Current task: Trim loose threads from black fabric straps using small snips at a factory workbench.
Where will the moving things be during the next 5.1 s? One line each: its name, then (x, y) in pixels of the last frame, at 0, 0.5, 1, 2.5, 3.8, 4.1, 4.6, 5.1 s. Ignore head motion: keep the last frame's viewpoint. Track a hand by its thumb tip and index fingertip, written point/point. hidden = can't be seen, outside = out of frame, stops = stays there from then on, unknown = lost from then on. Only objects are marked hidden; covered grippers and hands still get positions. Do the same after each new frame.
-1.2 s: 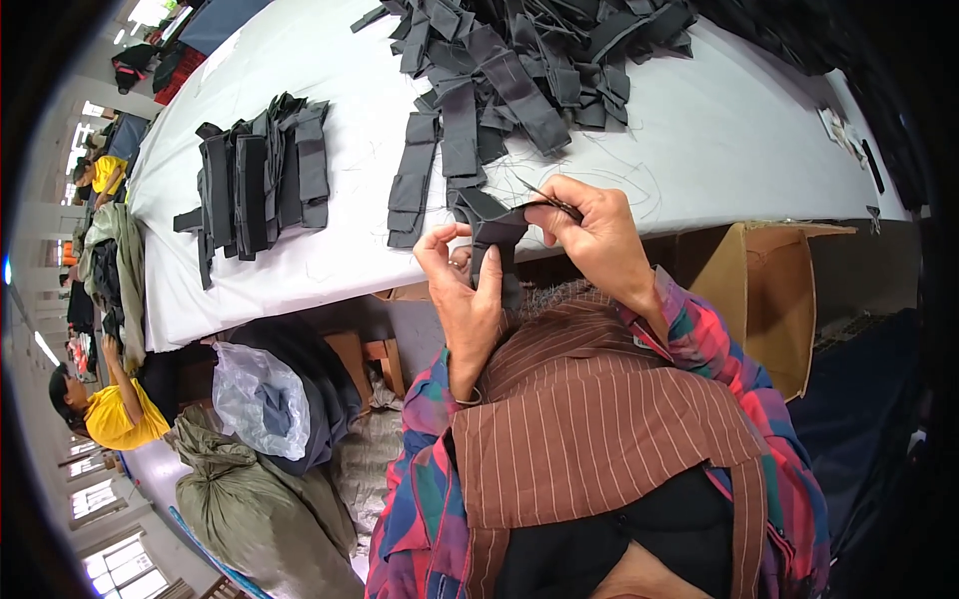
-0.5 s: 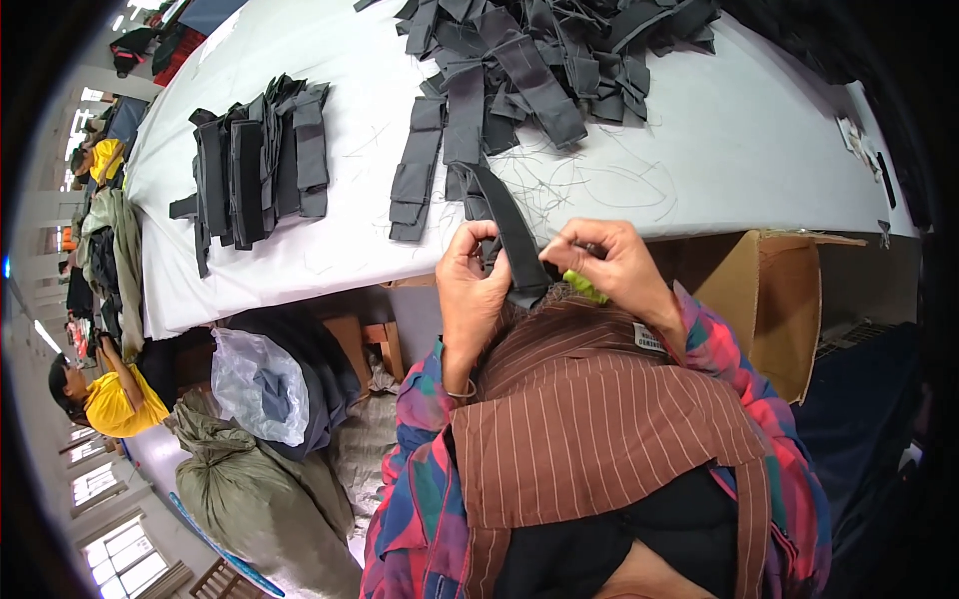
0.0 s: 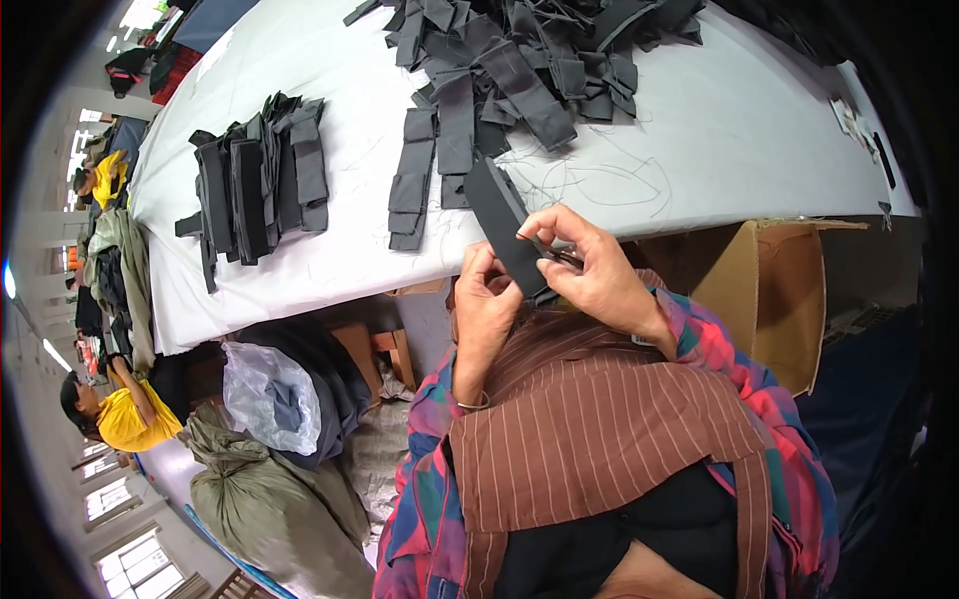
black fabric strap: (506, 232) (474, 234) (466, 220) (463, 230) (456, 236) (453, 230) (491, 231) (494, 236)
small metal thread snips: (563, 258) (541, 308) (534, 249) (545, 231) (497, 235) (495, 234) (520, 200) (523, 187)
left hand: (525, 271)/(516, 243) (484, 228)/(472, 210) (493, 235)/(472, 208) (509, 254)/(450, 208) (508, 258)/(450, 218) (506, 252)/(456, 213) (472, 235)/(466, 220) (485, 238)/(473, 221)
right hand: (545, 266)/(525, 238) (554, 291)/(538, 286) (551, 250)/(524, 234) (559, 240)/(562, 232) (517, 246)/(516, 233) (521, 241)/(517, 230) (540, 206)/(520, 180) (541, 195)/(529, 173)

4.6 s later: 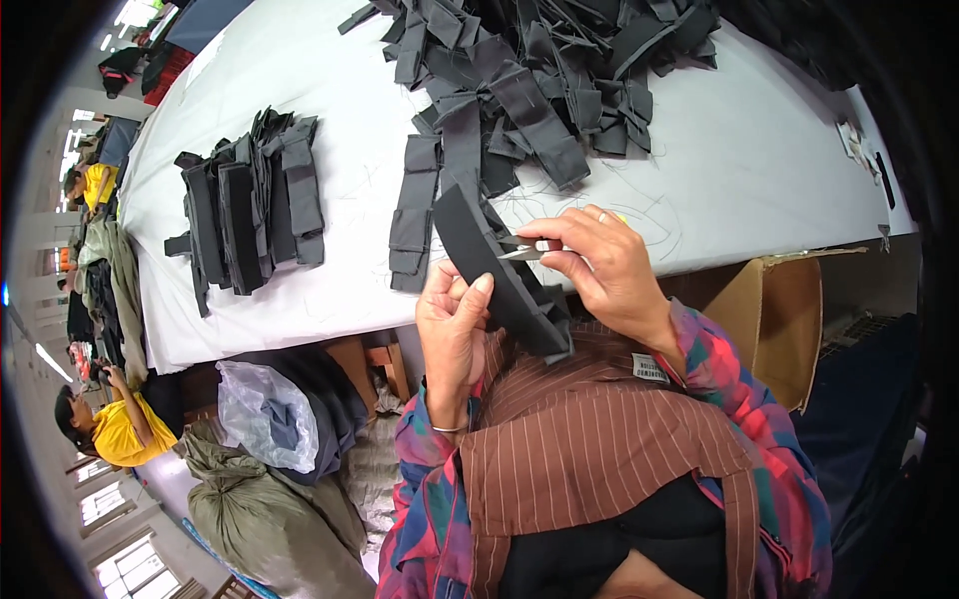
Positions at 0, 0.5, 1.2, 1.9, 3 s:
black fabric strap: (499, 276) (503, 282) (507, 292) (509, 297) (516, 303)
small metal thread snips: (532, 249) (535, 234) (536, 238) (544, 242) (513, 257)
left hand: (480, 281)/(473, 262) (494, 284)/(480, 264) (494, 284)/(486, 265) (496, 287)/(490, 267) (515, 298)/(489, 247)
right hand: (552, 254)/(534, 228) (554, 242)/(543, 221) (555, 244)/(544, 224) (561, 245)/(553, 231) (533, 253)/(527, 242)

